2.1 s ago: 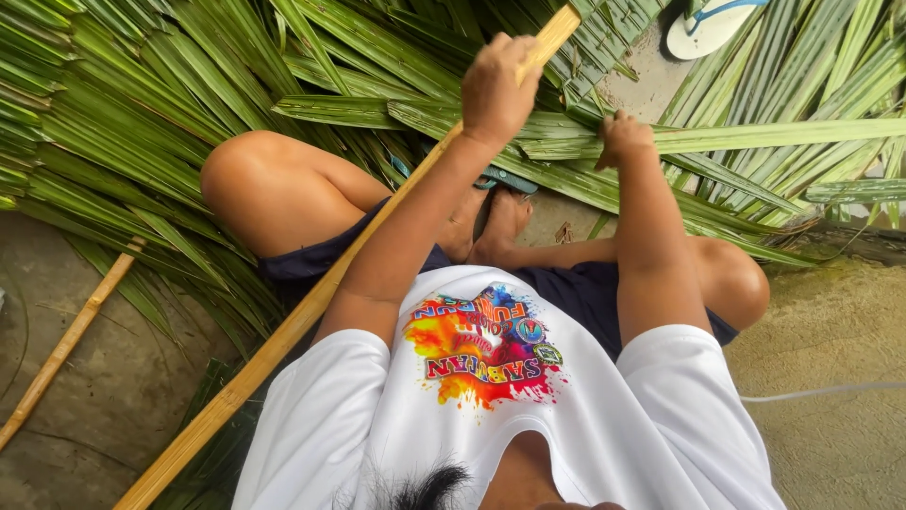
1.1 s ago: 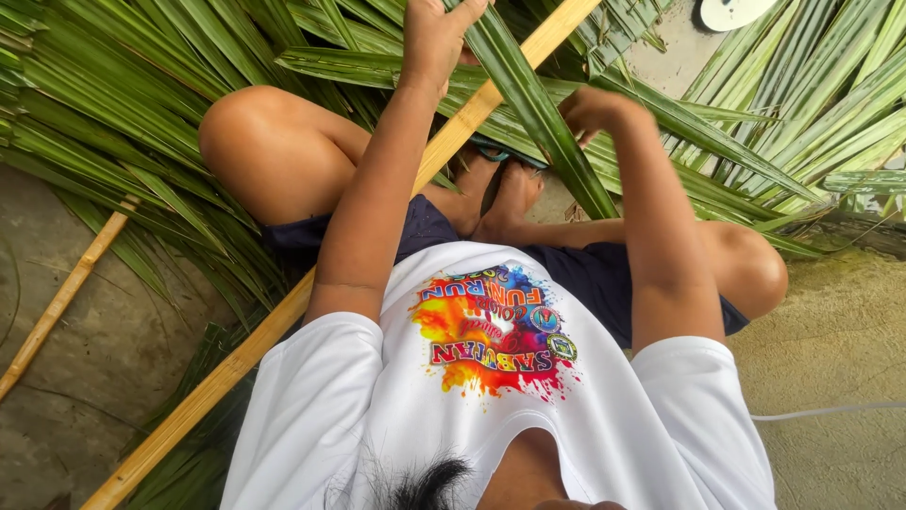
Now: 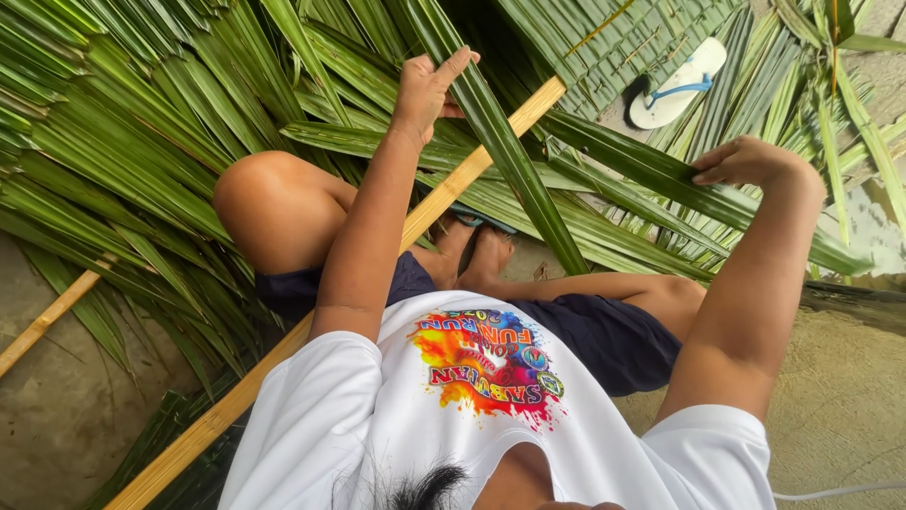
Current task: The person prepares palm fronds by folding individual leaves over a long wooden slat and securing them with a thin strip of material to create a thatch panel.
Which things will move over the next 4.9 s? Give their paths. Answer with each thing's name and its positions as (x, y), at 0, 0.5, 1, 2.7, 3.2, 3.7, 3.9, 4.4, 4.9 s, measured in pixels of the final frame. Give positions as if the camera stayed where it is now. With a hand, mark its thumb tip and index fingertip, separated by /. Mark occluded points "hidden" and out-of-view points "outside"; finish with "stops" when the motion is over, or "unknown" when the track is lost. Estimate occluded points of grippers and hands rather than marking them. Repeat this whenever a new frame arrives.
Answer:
green palm leaf: (498, 142) (506, 140) (489, 140) (464, 128) (483, 126) (490, 123) (492, 112) (516, 114) (514, 112)
green palm leaf: (687, 184) (623, 99) (499, 80) (473, 77) (498, 73) (506, 62) (513, 68) (555, 76) (535, 84)
left hand: (467, 52)/(429, 76) (479, 76)/(474, 69) (470, 72)/(460, 65) outside (118, 86)/(115, 92) unknown
right hand: (696, 182)/(690, 170) (659, 138)/(657, 115) (506, 132)/(514, 121) (471, 130)/(489, 112) (488, 125)/(509, 116) (496, 120)/(516, 110) (504, 121)/(521, 107) (556, 132)/(562, 125) (530, 127)/(536, 115)

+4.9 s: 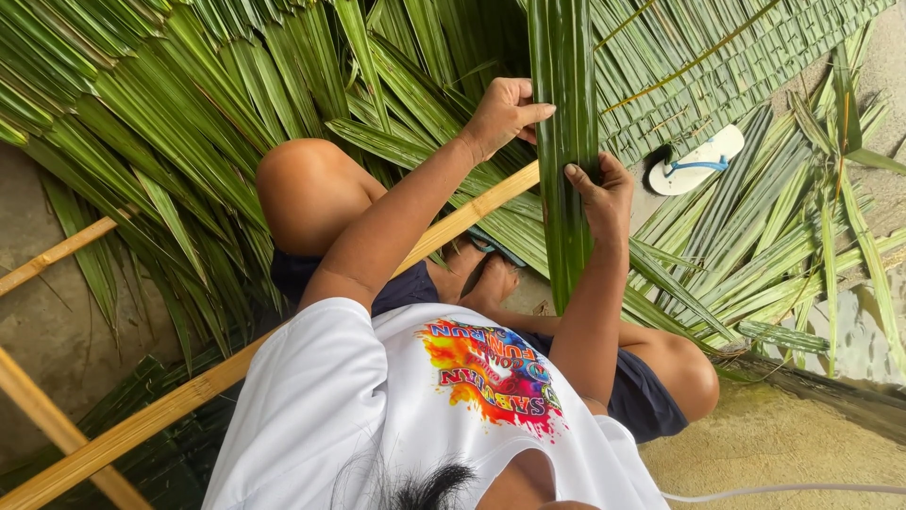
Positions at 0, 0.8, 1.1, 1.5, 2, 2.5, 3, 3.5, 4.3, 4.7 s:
green palm leaf: (553, 149) (571, 171) (559, 174) (562, 174) (563, 171) (563, 171) (562, 169) (570, 174) (558, 157) (556, 156)
green palm leaf: (578, 127) (590, 158) (576, 160) (576, 163) (578, 158) (578, 159) (578, 154) (586, 169) (575, 153) (572, 151)
left hand: (556, 108)/(540, 114) (545, 96)/(505, 87) (532, 96)/(503, 95) (534, 95)/(506, 96) (561, 120)/(522, 119) (569, 134)/(528, 130) (567, 131)/(534, 129) (569, 134)/(533, 128) (566, 136)/(530, 134) (560, 130)/(530, 130)
right hand: (566, 166)/(573, 156) (581, 172)/(598, 174) (565, 172)/(576, 171) (570, 172)/(580, 169) (569, 167)/(575, 165) (567, 165)/(574, 162) (566, 160)/(572, 158) (609, 160)/(605, 153) (575, 177)/(583, 173) (577, 172)/(574, 173)

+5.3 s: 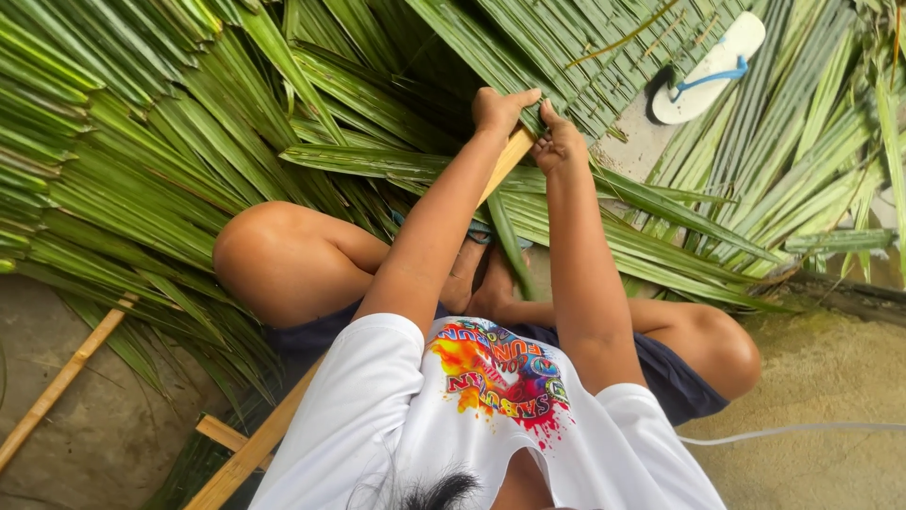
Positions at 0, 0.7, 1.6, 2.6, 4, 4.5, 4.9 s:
long wooden slat: (495, 174) (495, 174) (495, 174) (562, 166) (533, 249) (522, 243) (514, 241)
green palm leaf: (517, 88) (519, 57) (509, 63) (514, 67) (521, 100) (512, 95) (507, 93)
green palm leaf: (531, 78) (533, 48) (523, 53) (528, 57) (534, 88) (525, 83) (520, 81)
palm thatch panel: (609, 50) (653, 2) outside (645, 63) (658, 75) (630, 62) (622, 54)
left hand: (540, 89)/(507, 102) outside (556, 94)/(534, 110) (563, 87)/(539, 107) (565, 118)/(522, 137) (564, 116)/(526, 129) (566, 117)/(536, 124)
right hand: (543, 95)/(542, 114) (557, 93)/(553, 92) (584, 79)/(561, 91) (554, 135)/(560, 132) (568, 162)/(561, 167) (577, 139)/(577, 137) (584, 135)/(574, 127)

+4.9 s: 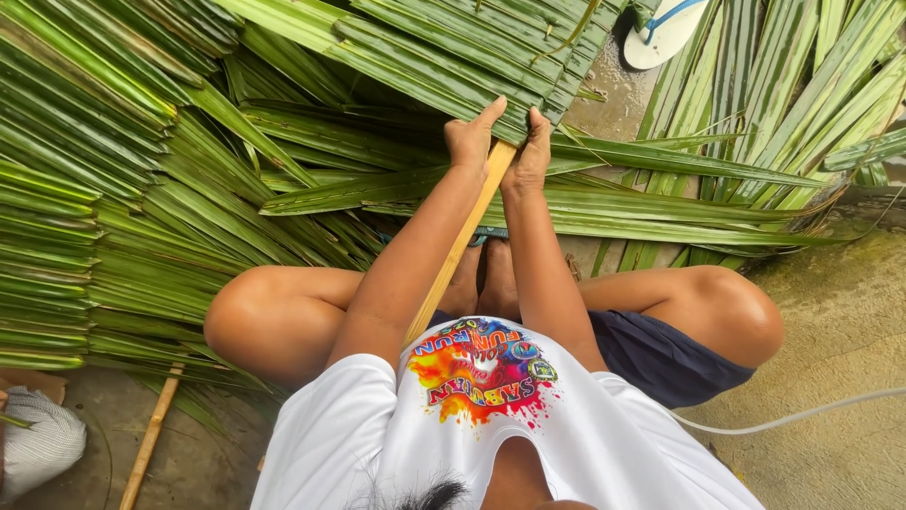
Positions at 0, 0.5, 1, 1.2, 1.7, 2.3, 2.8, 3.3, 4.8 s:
long wooden slat: (450, 262) (457, 256) (460, 253) (460, 256) (462, 249) (464, 244) (465, 244) (469, 240) (459, 236)
green palm leaf: (446, 96) (451, 87) (451, 83) (452, 84) (450, 78) (449, 76) (451, 77) (449, 79) (433, 72)
green palm leaf: (456, 81) (461, 71) (461, 67) (462, 68) (460, 64) (460, 61) (461, 62) (458, 63) (443, 58)
palm thatch panel: (503, 50) (506, 43) (509, 40) (509, 44) (504, 41) (512, 32) stops
left hand: (507, 106)/(485, 119) (509, 96)/(484, 114) (517, 86)/(497, 113) (516, 85)/(496, 113) (521, 82)/(498, 112) (522, 82)/(496, 107) (522, 80)/(496, 111) (516, 83)/(482, 112) (472, 72)/(444, 106)
right hand: (538, 115)/(527, 109) (537, 111)/(532, 122) (547, 100)/(540, 108) (542, 106)/(539, 135) (525, 123)/(518, 128) (534, 102)/(537, 103) (533, 93)/(536, 95) (534, 90)/(534, 94) (518, 62)/(559, 72)

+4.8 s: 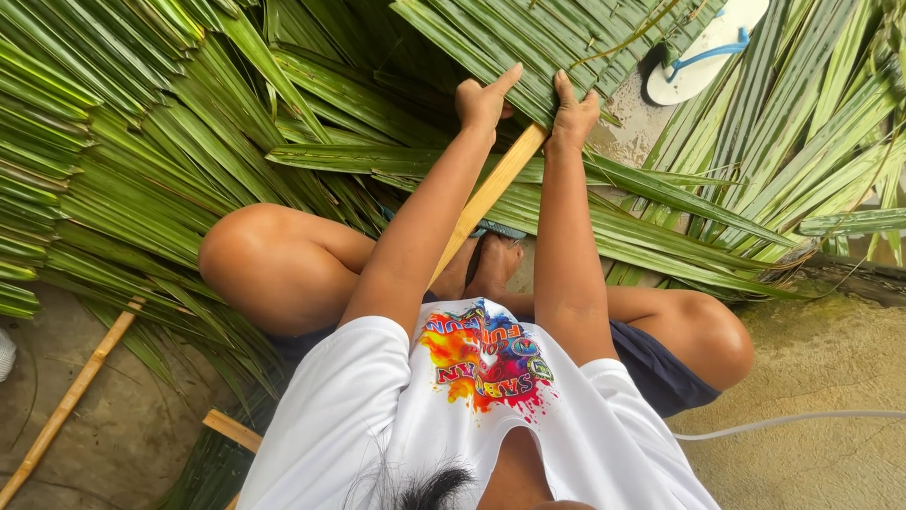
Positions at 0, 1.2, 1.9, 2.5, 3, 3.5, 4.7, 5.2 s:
long wooden slat: (464, 227) (465, 228) (465, 226) (494, 189) (507, 177) (510, 177) (509, 170) (531, 142)
palm thatch panel: (566, 40) (564, 48) (560, 49) (564, 46) (560, 59) (562, 54) (575, 40) (575, 42)
left hand: (519, 66)/(485, 93) (522, 70)/(485, 86) (523, 63)/(483, 88) (544, 73)/(514, 96) (547, 78)/(503, 102) (547, 77)/(505, 102) (546, 58)/(526, 75) (543, 69)/(528, 86)
right hand: (560, 70)/(592, 90) (563, 71)/(594, 91) (561, 71)/(591, 89) (560, 67)/(592, 89) (544, 136)/(547, 135) (564, 134)/(565, 118) (544, 71)/(547, 75) (556, 80)/(561, 82)

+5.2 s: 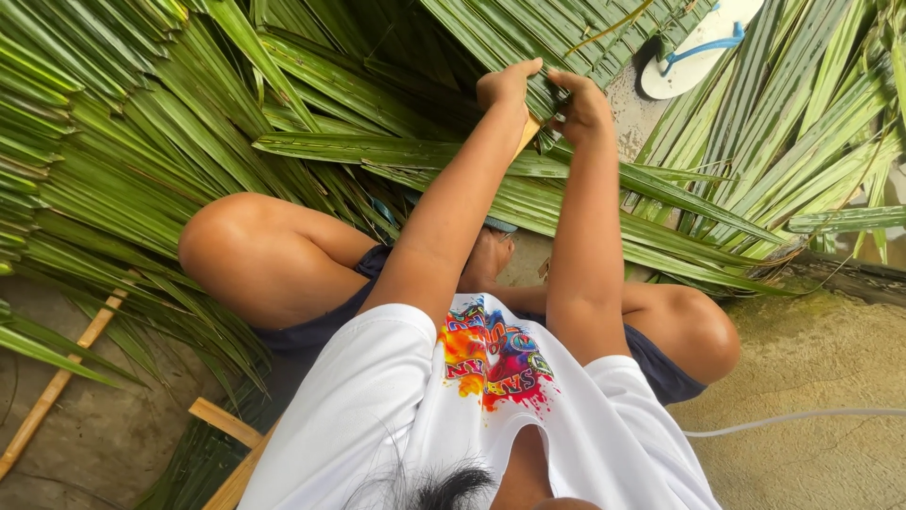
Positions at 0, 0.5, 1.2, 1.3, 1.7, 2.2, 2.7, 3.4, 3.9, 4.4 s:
long wooden slat: (527, 136) (252, 452) (249, 457) (252, 453) (522, 146) (528, 143) (528, 142) (530, 141) (529, 135) (522, 149)
palm thatch panel: (573, 34) (621, 3) (573, 36) (575, 35) (570, 29) (571, 33) (569, 31) (572, 29) (571, 19) (578, 33)
thin binding strip: (616, 25) outside (699, 38) (679, 44) (729, 35) (715, 22) outside (603, 20) (579, 10) (614, 23)
left hand: (541, 60)/(524, 78) (537, 61)/(505, 84) (541, 65)/(519, 83) (543, 65)/(520, 83) (543, 66)/(526, 81) stops
right hand: (553, 72)/(559, 75) outside (594, 62)/(600, 61) (577, 68)/(584, 67) (580, 62)/(584, 61) (571, 61)/(577, 63) (574, 71)/(568, 61) (564, 62)/(562, 61) (561, 53)/(564, 61) (557, 112)/(564, 109)

